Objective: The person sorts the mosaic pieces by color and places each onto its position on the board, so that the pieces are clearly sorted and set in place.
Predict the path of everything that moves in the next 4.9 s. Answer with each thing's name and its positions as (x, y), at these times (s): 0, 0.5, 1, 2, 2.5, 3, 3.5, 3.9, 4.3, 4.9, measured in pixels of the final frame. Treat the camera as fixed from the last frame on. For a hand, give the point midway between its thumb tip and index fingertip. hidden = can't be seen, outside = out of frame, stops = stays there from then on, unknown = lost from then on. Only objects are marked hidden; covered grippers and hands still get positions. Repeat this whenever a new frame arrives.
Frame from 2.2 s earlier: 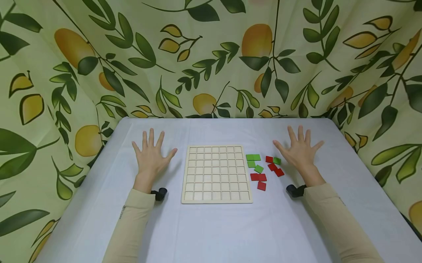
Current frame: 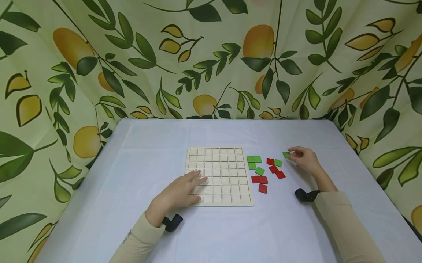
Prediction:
green square tile: (287, 155) (287, 155) (286, 155) (271, 157) (263, 159) (255, 159) (246, 160) (241, 161) (235, 161) (228, 161)
left hand: (205, 190) (205, 198) (209, 200) (212, 198) (212, 199) unknown
right hand: (292, 154) (292, 155) (293, 157) (278, 160) (270, 161) (261, 162) (253, 163) (247, 163) (241, 163) (233, 164)

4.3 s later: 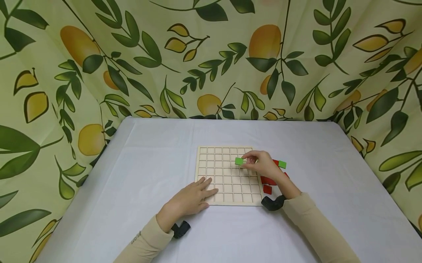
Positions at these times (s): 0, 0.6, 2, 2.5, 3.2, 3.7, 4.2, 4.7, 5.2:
green square tile: (239, 161) (232, 161) (216, 160) (210, 162) (206, 161) (203, 162) stops
right hand: (245, 164) (237, 164) (220, 162) (214, 164) (209, 163) (207, 165) stops

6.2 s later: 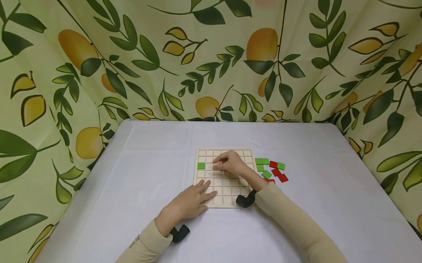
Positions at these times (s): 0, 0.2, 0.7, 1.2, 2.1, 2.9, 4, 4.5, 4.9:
right hand: (214, 167) (218, 168) (226, 172) (236, 171) (260, 169) (275, 167) (288, 167) stops

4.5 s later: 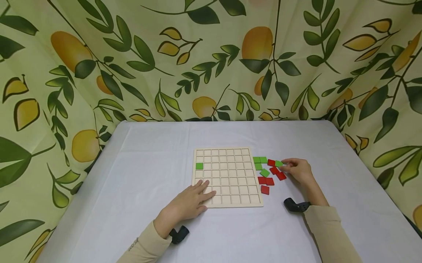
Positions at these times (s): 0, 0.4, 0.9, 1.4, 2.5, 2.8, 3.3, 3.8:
green square tile: (279, 164) (279, 164) (279, 163) (276, 161) (263, 161) (260, 160) (253, 160) (249, 160)
right hand: (285, 166) (285, 166) (285, 165) (283, 163) (269, 163) (266, 162) (260, 163) (254, 162)

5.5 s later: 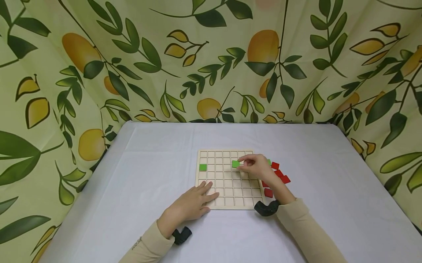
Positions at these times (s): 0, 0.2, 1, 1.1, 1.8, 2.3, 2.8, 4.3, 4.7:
green square tile: (235, 164) (234, 164) (225, 168) (224, 168) (218, 167) (216, 166) (213, 166) stops
right hand: (240, 166) (239, 167) (229, 170) (228, 171) (222, 169) (219, 168) (216, 167) stops

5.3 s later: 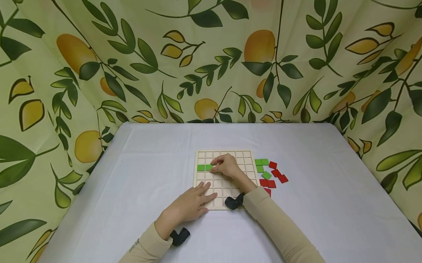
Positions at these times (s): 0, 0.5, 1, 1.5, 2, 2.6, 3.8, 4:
right hand: (212, 169) (213, 168) (215, 168) (221, 168) (228, 168) (237, 167) (254, 163) (256, 163)

